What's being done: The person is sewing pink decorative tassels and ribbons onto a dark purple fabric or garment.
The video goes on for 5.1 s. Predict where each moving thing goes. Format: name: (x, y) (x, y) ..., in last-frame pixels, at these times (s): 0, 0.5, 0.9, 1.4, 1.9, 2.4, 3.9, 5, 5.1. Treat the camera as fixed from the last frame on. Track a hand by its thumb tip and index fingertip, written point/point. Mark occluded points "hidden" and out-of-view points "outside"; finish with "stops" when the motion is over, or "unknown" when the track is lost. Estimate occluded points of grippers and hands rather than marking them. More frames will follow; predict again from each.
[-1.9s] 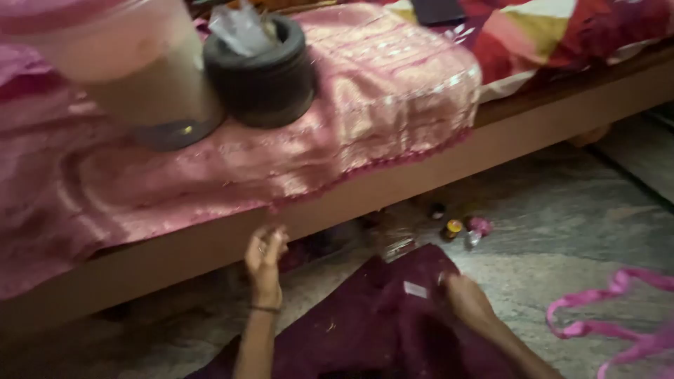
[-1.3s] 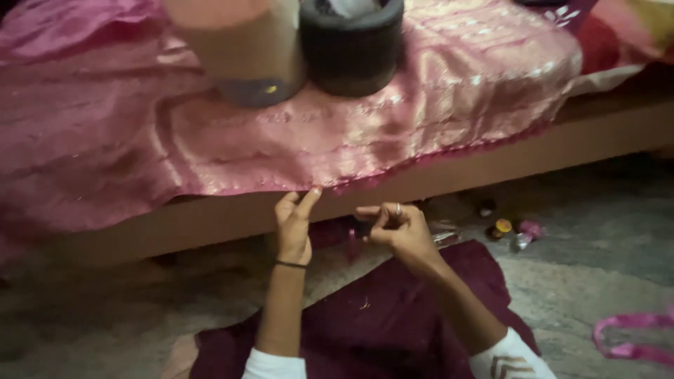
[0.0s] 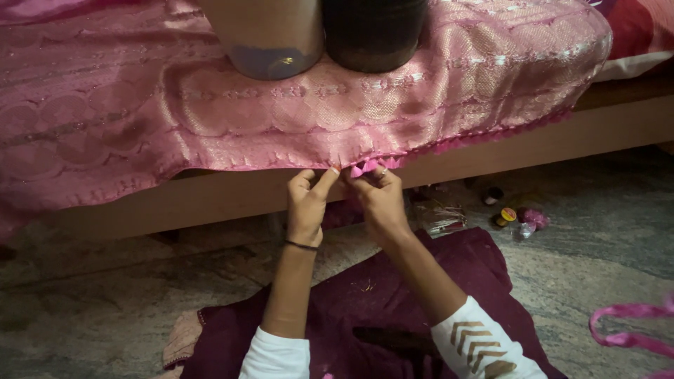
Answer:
needle with pink thread bundle: (345, 184) (345, 192) (348, 195) (343, 157) (342, 126) (335, 180) (342, 187) (330, 184) (333, 186)
dark comb: (392, 339) (392, 339) (392, 339) (392, 339) (392, 339) (392, 339) (392, 339) (361, 192) (361, 170)
left hand: (334, 169)/(336, 171) (327, 168)/(327, 165) (342, 175)/(350, 158) (332, 172)/(345, 162) (339, 168)/(341, 161) (328, 170)/(321, 174) (334, 171)/(342, 175) (322, 165)/(331, 167) (323, 164)/(330, 166)
right hand: (347, 175)/(345, 175) (338, 160)/(342, 151) (355, 141)/(349, 135) (353, 112)/(352, 111) (359, 64)/(358, 65) (376, 159)/(371, 159) (351, 206)/(349, 197) (374, 190)/(357, 179) (377, 176)/(362, 165)

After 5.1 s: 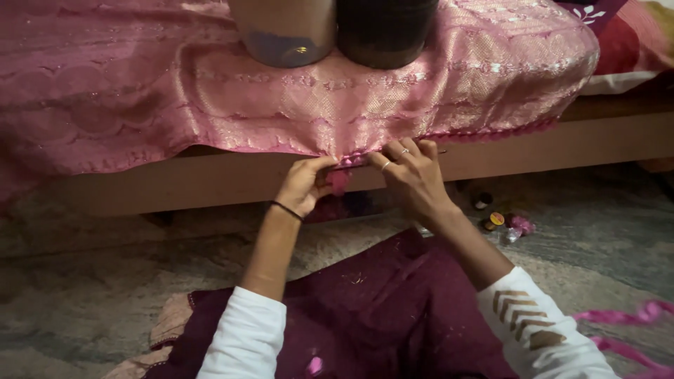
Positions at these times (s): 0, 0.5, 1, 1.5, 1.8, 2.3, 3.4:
dark comb: (374, 161) (395, 203) (367, 206) hidden hidden hidden hidden
left hand: (330, 160)/(336, 162) (336, 163)/(343, 175) (331, 169)/(343, 176) (334, 180)/(344, 182) (334, 187)/(343, 184) (338, 176)/(346, 182) (337, 177)/(341, 178)
right hand: (382, 174)/(369, 163) (385, 192)/(376, 183) (373, 201)/(357, 195) (379, 270)/(372, 267) (338, 170)/(335, 176) (342, 187)/(331, 193) (307, 71)/(300, 59)

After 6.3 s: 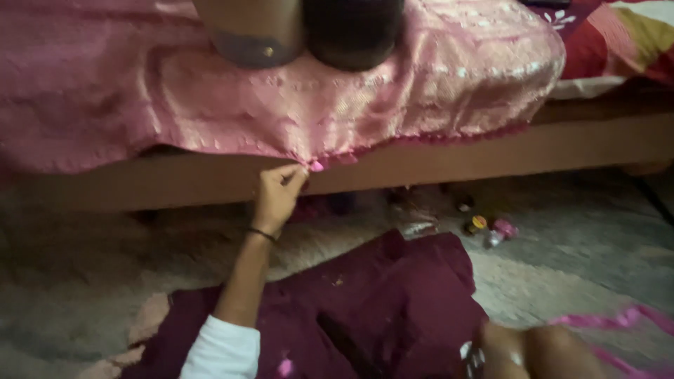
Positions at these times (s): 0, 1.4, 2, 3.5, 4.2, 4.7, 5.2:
needle with pink thread bundle: (306, 172) hidden (302, 174) (301, 185) (300, 181) (300, 177) (299, 173)
right hand: (462, 362)/(453, 350) (289, 167)/(291, 161) (325, 180)/(317, 170) (334, 176)/(322, 170) (322, 182)/(318, 172) (278, 152)/(283, 147) (310, 181)/(305, 168)

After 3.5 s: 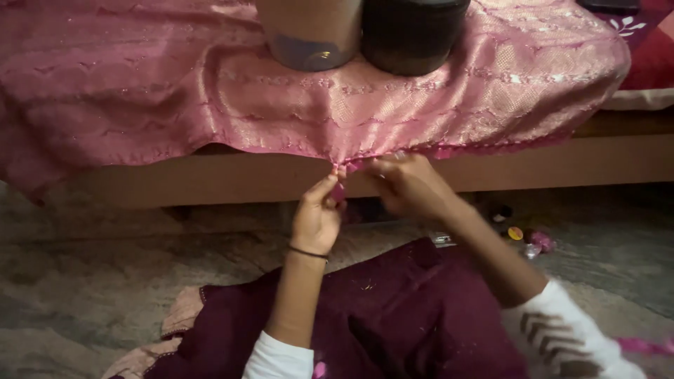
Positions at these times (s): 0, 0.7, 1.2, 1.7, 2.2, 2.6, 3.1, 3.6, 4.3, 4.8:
needle with pink thread bundle: (338, 187) (338, 183) (338, 179) (338, 174) (341, 174) (344, 174) stops
short gold thread: (348, 168) (348, 181) (346, 177) (344, 174) (348, 171) (351, 168) (349, 173) (351, 172) (331, 154) (348, 169)
left hand: (333, 179)/(340, 175) (337, 177)/(345, 177) (341, 177)/(335, 170) (341, 178)/(347, 176) (347, 172)/(341, 175) (345, 174)/(346, 179) (345, 177)/(345, 181) (348, 179)/(344, 179) (337, 166)/(336, 162) (341, 172)/(338, 166)
right hand: (374, 180)/(363, 173) (360, 185)/(356, 175) (317, 153)/(322, 148) (348, 184)/(343, 170) (355, 179)/(346, 170) (361, 164)/(358, 163) (355, 176)/(348, 171) (358, 173)/(352, 172) (363, 175)/(359, 174) (356, 176)/(354, 169)

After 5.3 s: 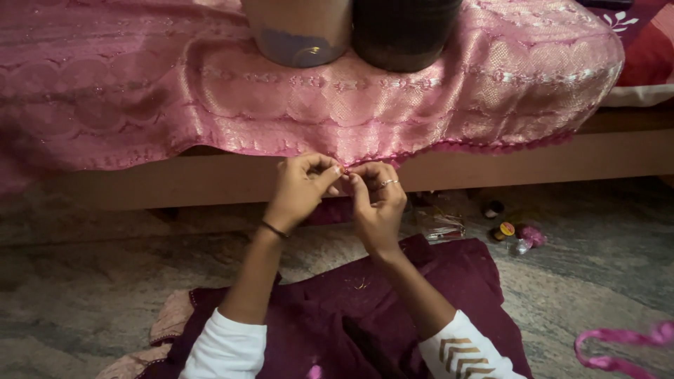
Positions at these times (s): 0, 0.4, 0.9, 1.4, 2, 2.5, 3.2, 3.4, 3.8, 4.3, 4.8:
black-handled scissors: hidden hidden hidden hidden hidden hidden hidden hidden hidden (448, 353) (411, 257)
short gold thread: (344, 171) (345, 171) (350, 171) (352, 158) (346, 161) (348, 156) (344, 154) (347, 167) (343, 167) (337, 167) (340, 177)
left hand: (338, 167)/(339, 167) (335, 167)/(338, 166) (340, 164)/(338, 163) (345, 160)/(345, 154) (334, 158)/(333, 155) (333, 149)/(335, 154) (333, 146)/(342, 153) (342, 173)/(338, 150) (351, 178)/(335, 169) (329, 172)/(331, 172) (329, 182)/(329, 184)
right hand: (354, 175)/(352, 170) (353, 175)/(349, 173) (354, 178)/(353, 177) (360, 160)/(362, 153) (360, 162)/(357, 159) (377, 158)/(376, 155) (370, 146)/(367, 151) (383, 210)/(384, 208) outside outside/(469, 371) (438, 297)/(442, 303)

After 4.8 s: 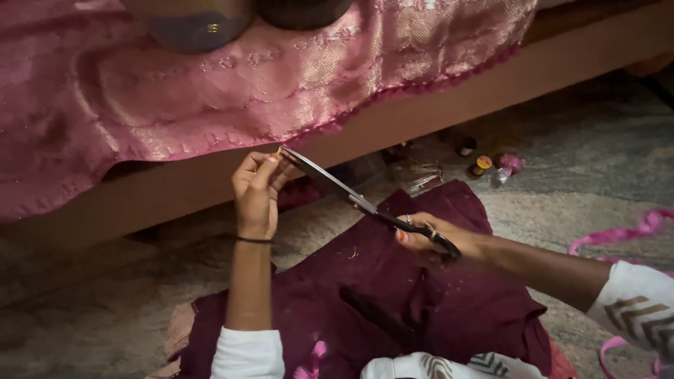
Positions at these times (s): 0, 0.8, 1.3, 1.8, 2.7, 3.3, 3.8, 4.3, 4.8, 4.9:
needle with pink thread bundle: (289, 156) (289, 156) (292, 167) (285, 174) (283, 174) (285, 182) (300, 194) (335, 219) (429, 254) (429, 254)
black-handled scissors: (369, 207) (390, 205) (400, 169) (391, 148) (367, 153) (390, 188) hidden hidden hidden hidden
left hand: (271, 157)/(272, 159) (275, 154)/(271, 151) (286, 151)/(298, 156) (286, 164)/(300, 164) (286, 166)/(292, 180) (277, 168)/(286, 168) (289, 186)/(298, 182) (280, 202)/(294, 199) (288, 210)/(279, 206) (275, 201)/(268, 196)
right hand: (400, 237)/(409, 243) (414, 238)/(426, 243) (433, 212)/(447, 194) (429, 193)/(438, 160) (402, 190)/(406, 161) (412, 223)/(425, 216) (415, 332)/(407, 329) (344, 224)/(347, 227) (457, 269)/(463, 264) (445, 250)/(451, 247)

